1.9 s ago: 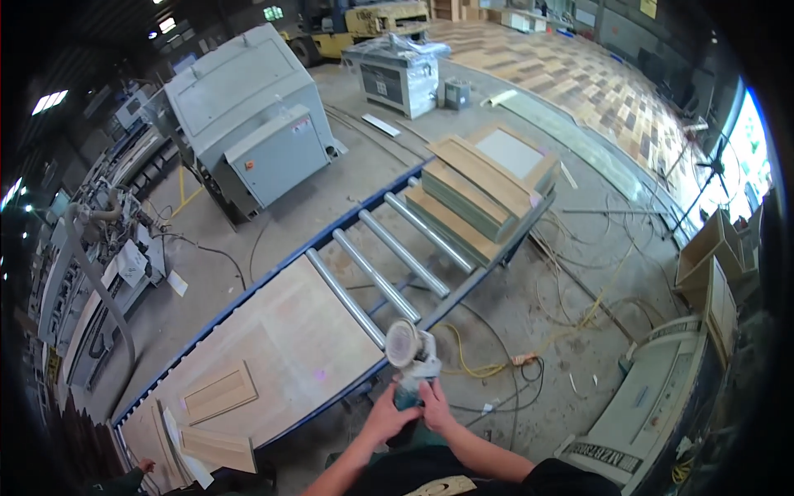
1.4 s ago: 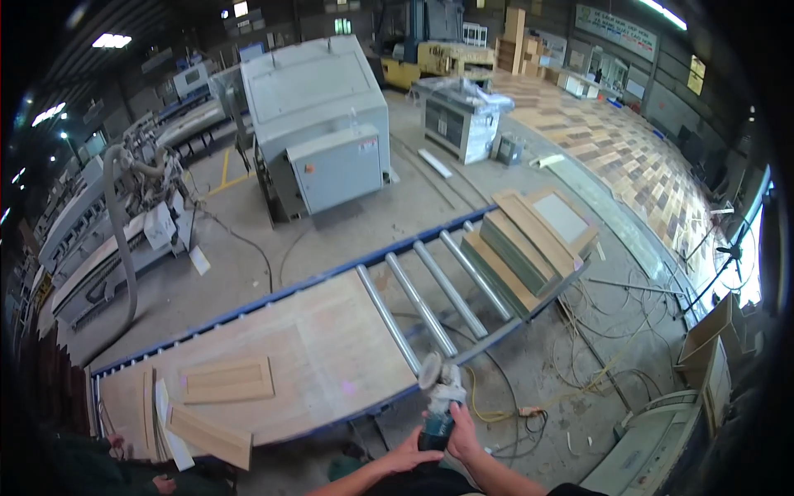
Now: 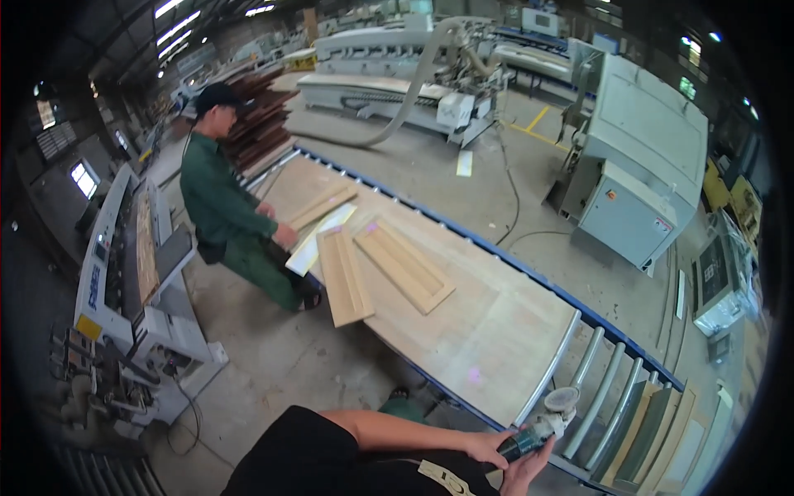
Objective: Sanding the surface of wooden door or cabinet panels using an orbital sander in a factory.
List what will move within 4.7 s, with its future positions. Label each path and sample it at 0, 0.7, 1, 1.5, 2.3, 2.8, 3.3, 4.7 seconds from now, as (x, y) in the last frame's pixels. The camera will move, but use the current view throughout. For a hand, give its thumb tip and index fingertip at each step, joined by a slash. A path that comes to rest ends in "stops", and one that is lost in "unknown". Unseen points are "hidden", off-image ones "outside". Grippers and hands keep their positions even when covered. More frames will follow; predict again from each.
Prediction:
teal and silver disc sander: (541, 429) (501, 405) (481, 400) (470, 393) (471, 421) (462, 416) (464, 421) (476, 415)
open rectangular wooden frame: (403, 264) (403, 264) (403, 264) (403, 264) (408, 267) (411, 268) (446, 255) (452, 265)
flat light wood panel: (403, 265) (403, 265) (403, 265) (403, 265) (403, 265) (403, 265) (403, 265) (431, 313)
left hand: (504, 467)/(522, 431) (481, 445)/(481, 421) (461, 428)/(461, 413) (457, 413)/(449, 402) (398, 288)/(406, 282) (403, 285)/(414, 283) (438, 277)/(446, 268) (398, 283)/(382, 263)
right hand: (554, 435)/(541, 423) (518, 409)/(496, 403) (501, 402)/(481, 393) (489, 394)/(467, 390) (496, 414)/(476, 409) (479, 415)/(462, 412) (481, 420)/(465, 419) (497, 415)/(471, 414)

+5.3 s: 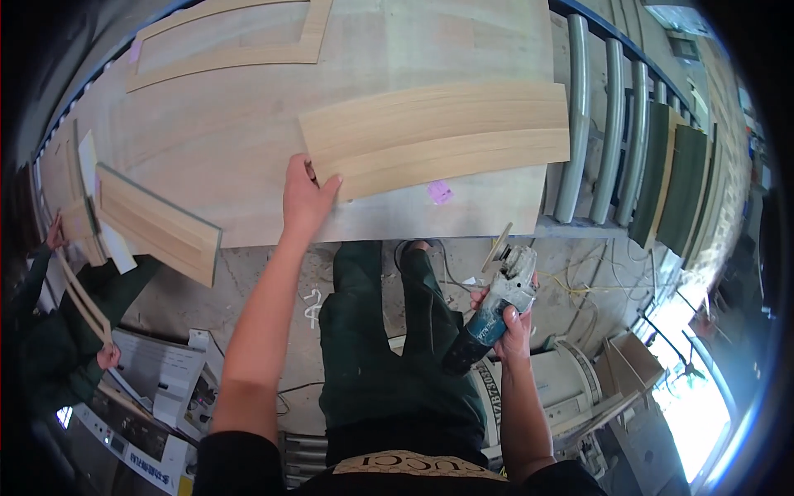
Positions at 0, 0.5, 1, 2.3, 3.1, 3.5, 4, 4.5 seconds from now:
teal and silver disc sander: (500, 301) (503, 281) (420, 242) (362, 230) (472, 205) (453, 210) (530, 196) (527, 194)
left hand: (331, 175)/(303, 159) (325, 135)/(303, 104) (326, 130)/(309, 104) (318, 129)/(309, 105) (315, 129)/(306, 106) (310, 130)/(304, 107) (299, 132)/(294, 109) (292, 134)/(287, 111)
right hand: (514, 308)/(505, 273) (496, 295)/(525, 253) (406, 274)/(443, 221) (365, 261)/(384, 210) (454, 229)/(493, 188) (438, 241)/(474, 195) (512, 215)/(546, 182) (517, 216)/(549, 182)

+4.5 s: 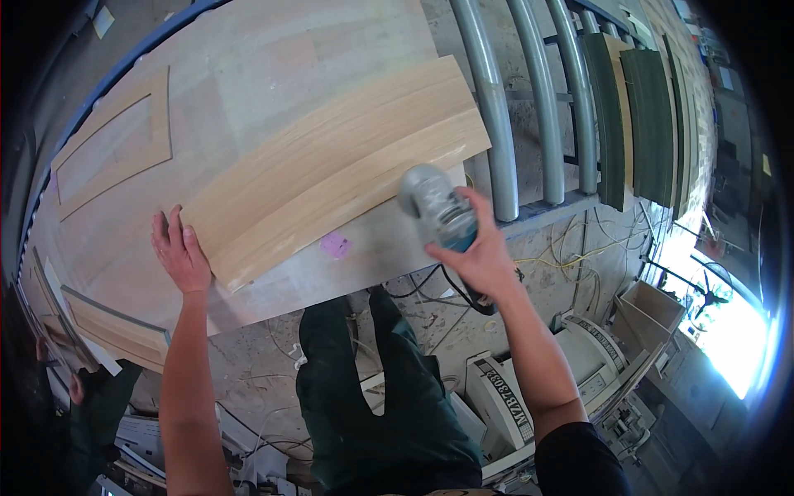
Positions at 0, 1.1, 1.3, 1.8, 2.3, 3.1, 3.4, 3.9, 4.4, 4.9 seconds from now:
teal and silver disc sander: (443, 211) (509, 180) (429, 218) (367, 247) (386, 243) (319, 279) (276, 299) (315, 282) (391, 239) (416, 229)
flat light wood panel: (333, 165) (333, 166) (330, 168) (322, 172) (316, 177) (303, 182) (295, 185) (302, 186) (325, 174) (334, 168)
left hand: (186, 229)/(176, 207) (185, 228)/(175, 208) (186, 228)/(177, 207) (188, 226)/(179, 205) (194, 224)/(182, 202) (199, 220)/(186, 200) (198, 221)/(185, 200) (198, 221)/(185, 200) (192, 226)/(181, 203) (187, 229)/(178, 207)
right hand: (437, 243)/(470, 185) (490, 203)/(527, 165) (419, 251)/(455, 194) (364, 292)/(382, 229) (379, 280)/(413, 219) (319, 314)/(336, 256) (287, 336)/(286, 279) (315, 317)/(335, 259) (380, 282)/(410, 220) (413, 260)/(449, 205)

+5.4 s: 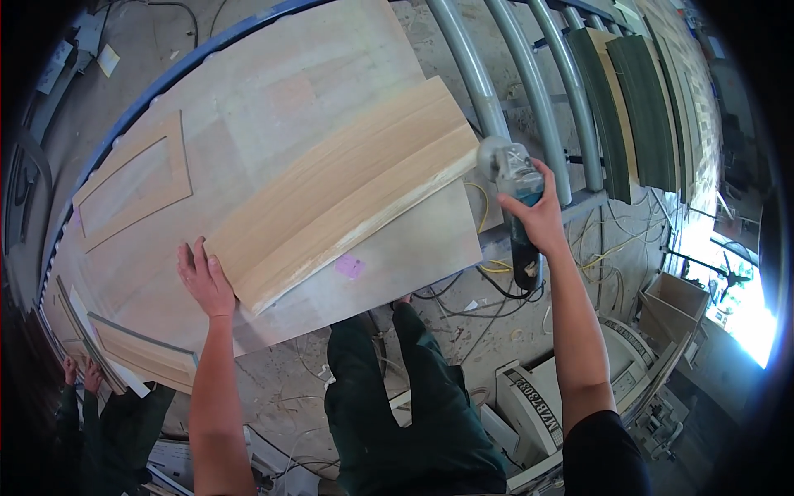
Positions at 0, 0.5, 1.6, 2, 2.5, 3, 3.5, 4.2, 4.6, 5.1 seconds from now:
teal and silver disc sander: (516, 180) (509, 301) (496, 344) (450, 300) (461, 272) (446, 285) (492, 241) (487, 253) (444, 286) (513, 263)
flat light wood panel: (345, 192) (338, 178) (349, 158) (356, 171) (364, 176) hidden hidden hidden hidden (342, 163)
left hand: (209, 259)/(198, 241) (359, 246)/(350, 162) (309, 213)/(365, 177) (367, 171)/(319, 105) (371, 175)/(318, 107) unknown
right hand: (498, 205)/(529, 162) (496, 332)/(528, 287) (488, 374)/(515, 328) (451, 340)/(471, 282) (459, 311)/(472, 255) (453, 316)/(464, 260) (483, 277)/(503, 224) (480, 287)/(499, 234) (455, 318)/(462, 264) (499, 293)/(530, 247)

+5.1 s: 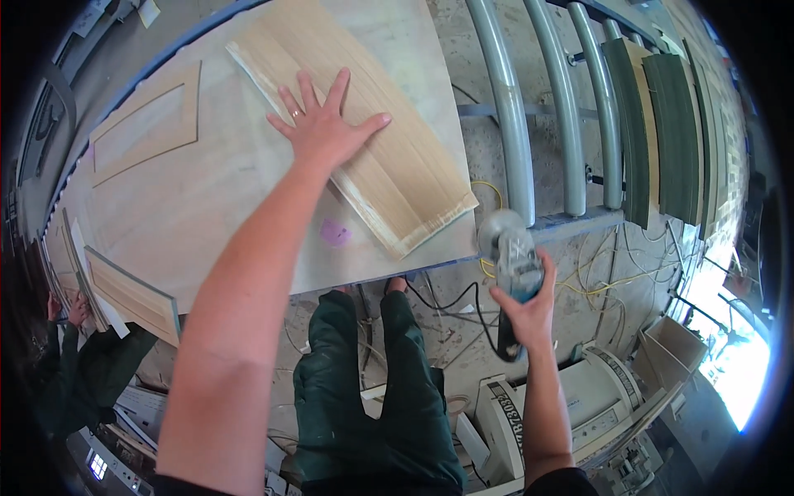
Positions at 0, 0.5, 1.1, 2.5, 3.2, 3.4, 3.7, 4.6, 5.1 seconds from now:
teal and silver disc sander: (515, 263) (506, 336) (514, 344) (321, 292) (331, 262) (356, 248) (281, 289) (368, 247) (389, 233)
flat light wood panel: (352, 126) (353, 125) (355, 123) (335, 170) (324, 176) (326, 176) (328, 175) (335, 174) (348, 168)
left hand: (389, 125)/(345, 65) (390, 77)/(293, 72) (386, 73)/(290, 70) (265, 205)/(249, 162) (263, 203)/(248, 162) unknown
right hand: (494, 292)/(536, 249) (481, 365)/(522, 325) (493, 370)/(531, 333) (324, 332)/(336, 274) (324, 300)/(347, 242) (338, 284)/(374, 229) (292, 323)/(293, 269) (355, 279)/(391, 225) (378, 271)/(410, 213)

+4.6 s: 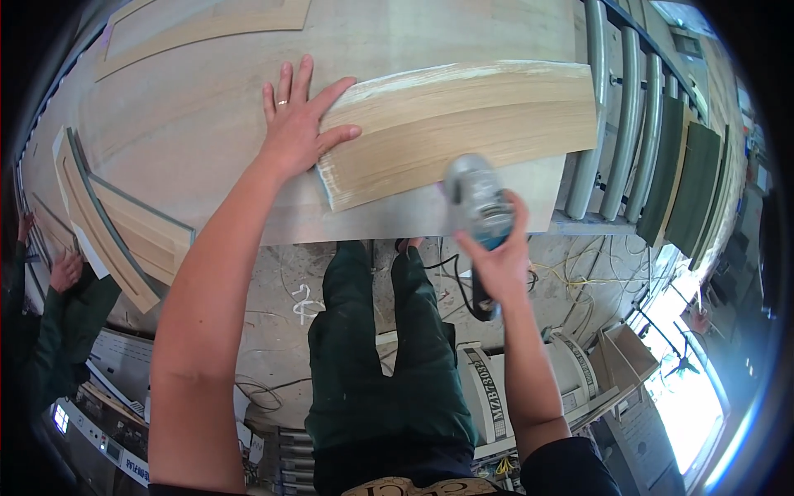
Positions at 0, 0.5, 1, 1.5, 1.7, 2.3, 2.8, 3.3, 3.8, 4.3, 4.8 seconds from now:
teal and silver disc sander: (481, 207) (501, 198) (516, 195) (576, 182) (595, 179) (603, 175) (578, 184) (552, 190) (482, 209) (435, 224) (473, 215)
right hand: (462, 236)/(508, 193) (484, 232)/(521, 185) (507, 222)/(546, 181) (560, 202)/(591, 171) (581, 193)/(609, 171) (588, 189)/(615, 166) (564, 207)/(593, 176) (536, 214)/(573, 180) (469, 247)/(503, 195) (429, 264)/(459, 207) (455, 256)/(489, 204)

